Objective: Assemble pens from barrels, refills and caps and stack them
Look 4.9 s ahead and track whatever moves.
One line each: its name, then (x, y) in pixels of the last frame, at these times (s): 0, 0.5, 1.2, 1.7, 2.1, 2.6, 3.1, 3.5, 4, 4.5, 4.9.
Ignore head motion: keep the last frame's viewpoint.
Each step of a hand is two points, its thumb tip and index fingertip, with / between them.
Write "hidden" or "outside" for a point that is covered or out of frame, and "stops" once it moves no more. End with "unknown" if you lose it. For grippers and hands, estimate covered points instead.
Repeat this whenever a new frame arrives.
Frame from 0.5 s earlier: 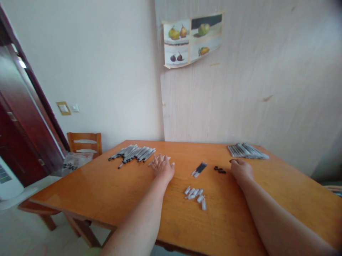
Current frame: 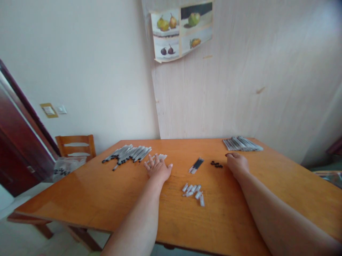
translucent pen barrel: (164, 158) (164, 158) (167, 159) (169, 160) (167, 151) (167, 154) (169, 155) stops
left hand: (171, 165)/(164, 161) (165, 166)/(163, 160) (166, 165)/(163, 160) (166, 165)/(164, 163) (165, 154)/(166, 152) (168, 151)/(167, 151) (169, 151)/(168, 154) stops
right hand: (228, 155)/(226, 156) (227, 156)/(226, 155) (228, 156)/(225, 156) (228, 155)/(225, 156) (228, 155)/(225, 155) (211, 160)/(207, 159) (202, 170)/(196, 169) (202, 170)/(196, 170) (207, 166)/(205, 167) (205, 170)/(203, 171) (199, 169)/(206, 171)

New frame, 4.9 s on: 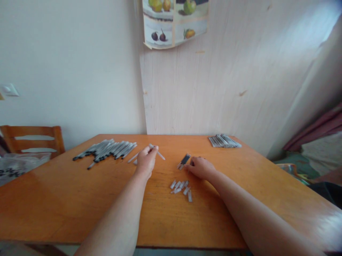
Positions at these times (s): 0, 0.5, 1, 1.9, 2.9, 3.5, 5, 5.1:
translucent pen barrel: (158, 152) (158, 152) (159, 153) (175, 163) (167, 154) (166, 155) (172, 160) (173, 160)
black ink refill: (188, 164) (192, 161) (196, 163) (182, 159) (189, 145) (186, 151) (175, 159) (175, 159)
left hand: (159, 147)/(158, 151) (159, 147)/(158, 150) (160, 148)/(159, 151) (174, 154)/(176, 158) (171, 155)/(173, 153) (167, 158)/(172, 155) (175, 162)/(180, 161) (174, 162)/(179, 160)
right hand: (186, 165)/(193, 167) (197, 169)/(198, 169) (204, 169)/(205, 169) (186, 166)/(186, 167) (203, 147)/(206, 146) (202, 150)/(204, 147) (195, 153)/(197, 154) (195, 153)/(198, 154)

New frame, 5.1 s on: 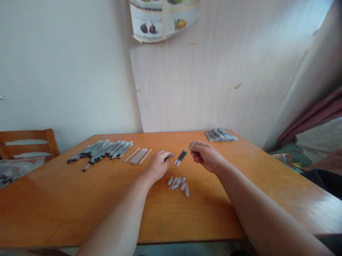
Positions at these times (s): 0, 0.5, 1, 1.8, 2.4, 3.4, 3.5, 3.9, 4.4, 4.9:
black pen end plug: hidden hidden hidden (199, 156) (184, 153) (180, 157) stops
left hand: (170, 159)/(176, 157) (169, 156)/(172, 152) (169, 156)/(172, 153) (169, 157)/(173, 153) (174, 159)/(176, 158) (177, 161)/(178, 163) (177, 161)/(178, 163) (177, 161)/(178, 164) stops
right hand: (190, 149)/(193, 150) (204, 143)/(206, 144) (203, 155)/(201, 155) (201, 160)/(200, 160) (186, 155)/(186, 154) (183, 158)/(182, 157) stops

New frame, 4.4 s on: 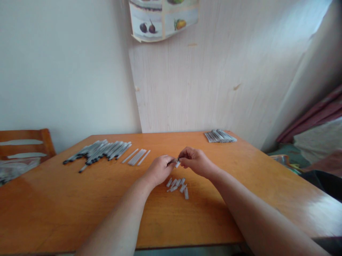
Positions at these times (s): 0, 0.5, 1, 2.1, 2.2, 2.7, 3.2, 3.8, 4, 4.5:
right hand: (182, 162)/(181, 159) (182, 161)/(180, 160) (181, 161)/(180, 162) (180, 159)/(181, 163) (180, 158)/(182, 165) (182, 155)/(183, 162) (180, 158)/(183, 166) stops

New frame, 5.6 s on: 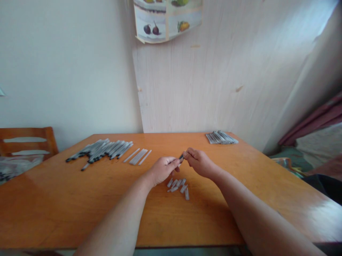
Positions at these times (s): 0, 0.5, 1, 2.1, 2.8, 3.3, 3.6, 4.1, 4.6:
translucent pen barrel: (172, 162) (172, 163) (172, 162) (166, 157) (164, 157) (162, 155) (161, 153) stops
black pen end plug: (181, 159) (181, 159) (181, 160) (170, 144) (168, 142) (163, 141) (154, 140) stops
clear pen cap: (183, 182) (183, 182) (183, 182) (183, 181) (184, 177) (185, 174) (182, 166) (179, 166) (178, 166)
left hand: (180, 162)/(181, 169) (180, 164)/(181, 168) (180, 164)/(180, 168) (171, 154)/(171, 155) (169, 152)/(169, 153) (166, 151)/(166, 152) (164, 148)/(161, 149) stops
right hand: (184, 155)/(188, 162) (184, 154)/(190, 161) (184, 154)/(191, 160) (188, 180)/(184, 180) (188, 177)/(186, 173) (188, 174)/(188, 175) (183, 168)/(184, 170) (181, 170)/(179, 169) (179, 169)/(178, 169)

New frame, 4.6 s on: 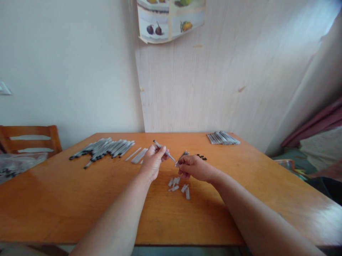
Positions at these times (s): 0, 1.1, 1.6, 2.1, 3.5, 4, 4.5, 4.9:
translucent pen barrel: (165, 151) (168, 153) (168, 153) (168, 153) (164, 150) (165, 151) (172, 146) (187, 140)
black pen end plug: (154, 141) (155, 144) (155, 144) (155, 145) (150, 144) (151, 145) (160, 140) (177, 132)
clear pen cap: (178, 165) (179, 160) (179, 160) (179, 160) (178, 156) (179, 156) (185, 152) (196, 147)
left hand: (167, 148)/(163, 149) (169, 149)/(166, 151) (169, 149)/(166, 151) (169, 149)/(166, 151) (165, 146)/(161, 149) (165, 146)/(162, 150) (166, 148)/(165, 153) (171, 152)/(169, 158)
right hand: (180, 168)/(179, 169) (179, 162)/(180, 164) (180, 161)/(180, 163) (180, 161)/(181, 163) (181, 159)/(180, 158) (182, 158)/(181, 160) (186, 153)/(186, 156) (196, 148)/(196, 150)

